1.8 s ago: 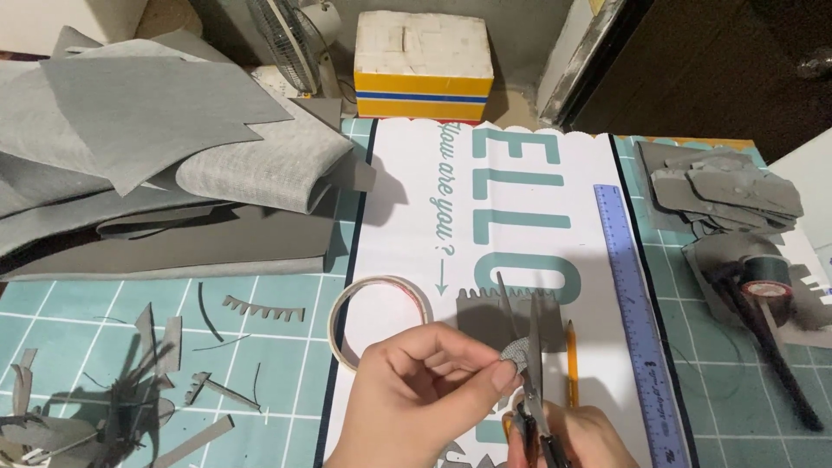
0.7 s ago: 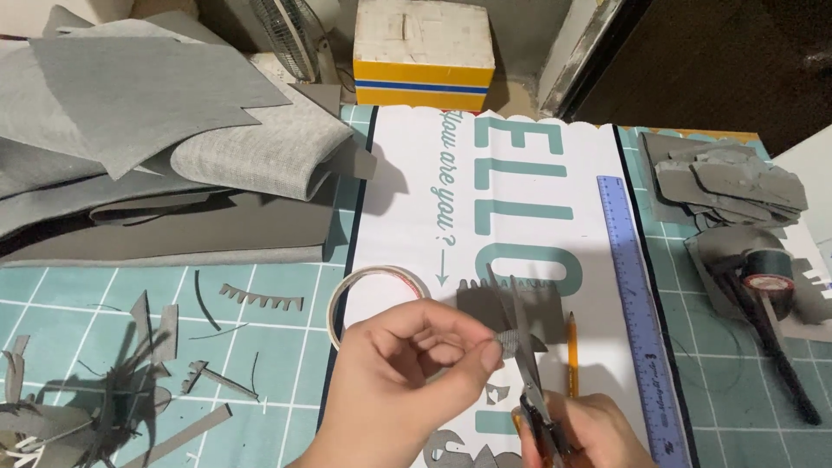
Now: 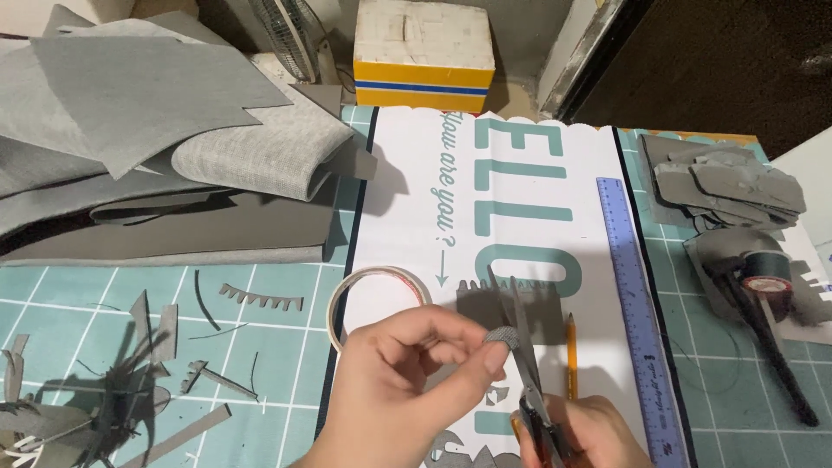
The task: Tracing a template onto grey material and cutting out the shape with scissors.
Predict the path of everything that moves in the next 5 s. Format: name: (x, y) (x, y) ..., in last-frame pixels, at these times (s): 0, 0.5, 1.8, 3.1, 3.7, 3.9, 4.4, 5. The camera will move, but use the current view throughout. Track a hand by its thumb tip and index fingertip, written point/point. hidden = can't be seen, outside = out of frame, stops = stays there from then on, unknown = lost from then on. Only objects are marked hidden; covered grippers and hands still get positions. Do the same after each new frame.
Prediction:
left hand: (501, 354)/(493, 351) (495, 350)/(487, 350) (498, 355)/(493, 356) (492, 344)/(487, 345) (476, 331)/(473, 335) (482, 338)/(478, 333) (488, 342)/(484, 345) (489, 339)/(482, 343)

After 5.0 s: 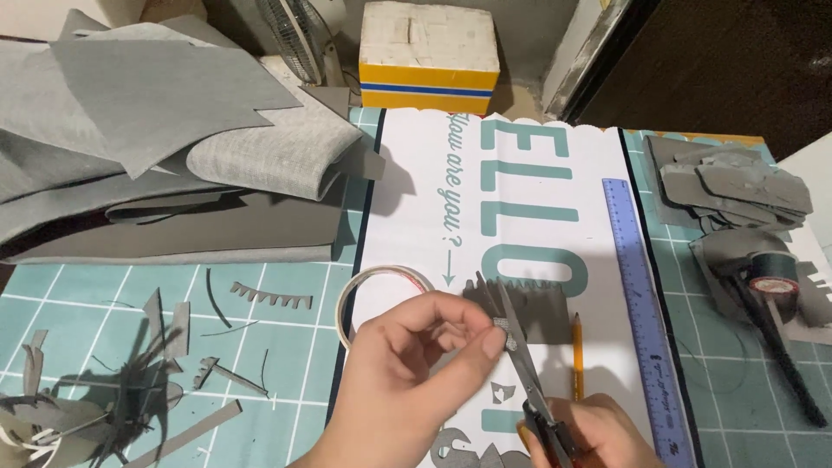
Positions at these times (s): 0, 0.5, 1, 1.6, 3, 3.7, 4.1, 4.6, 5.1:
right hand: (514, 456)/outside (523, 443)/(525, 448) (521, 439)/(524, 442) (521, 452)/(538, 458) (528, 442)/(550, 463) (529, 440)/(538, 448) (524, 450)/(550, 461) (517, 450)/(552, 464) (525, 441)/(550, 462)

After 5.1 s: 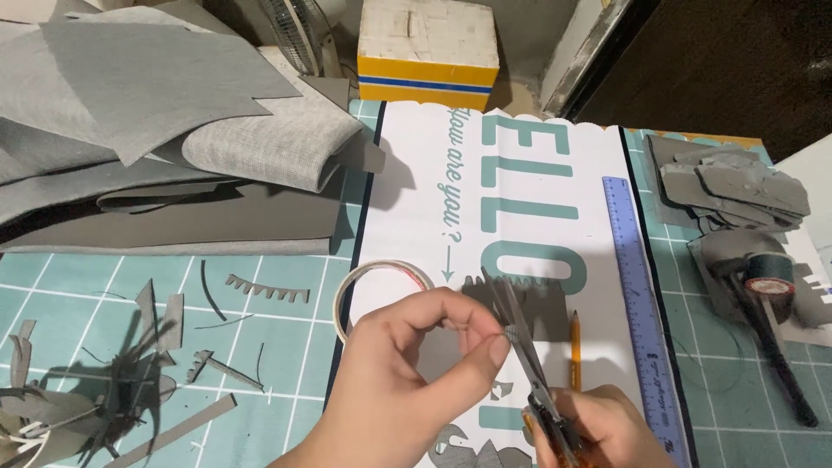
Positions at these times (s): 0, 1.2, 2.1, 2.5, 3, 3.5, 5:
orange-handled scissors: (538, 387) (572, 371) (681, 345) (660, 320) (683, 316) (676, 328) (666, 321)
small grey cut-out piece: (511, 334) (516, 333) (549, 386) (554, 393) (554, 399) (546, 379) (540, 377)
left hand: (503, 344)/(501, 348) (502, 341)/(504, 339) (546, 395)/(549, 394) (548, 395)/(565, 356) (553, 402)/(560, 385) (540, 379)/(552, 395) (537, 385)/(555, 378)
right hand: (523, 438)/(548, 459) (540, 430)/(564, 440) (605, 368)/(580, 391) (568, 390)/(578, 421) (588, 396)/(579, 415) (555, 390)/(571, 390) (559, 389)/(550, 378)

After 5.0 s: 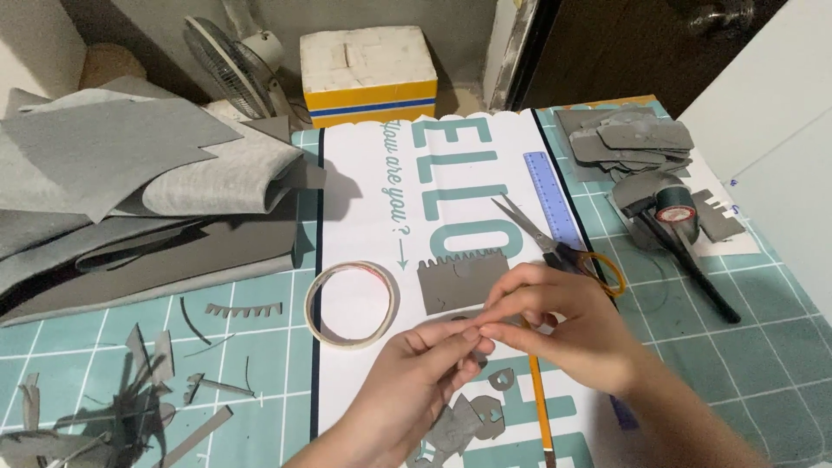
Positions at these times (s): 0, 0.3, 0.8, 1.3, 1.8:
bunch of grey curved offcuts: (459, 423) (459, 423) (477, 424) (316, 437) outside
left hand: (474, 332)/(492, 325) (477, 351)/(490, 312) (503, 464)/(488, 383) (381, 467)/(415, 389) (319, 435)/(287, 361)
right hand: (491, 329)/(481, 322) (528, 276)/(524, 286) (528, 284)/(528, 292) (527, 296)/(525, 298) (522, 307)/(517, 307)

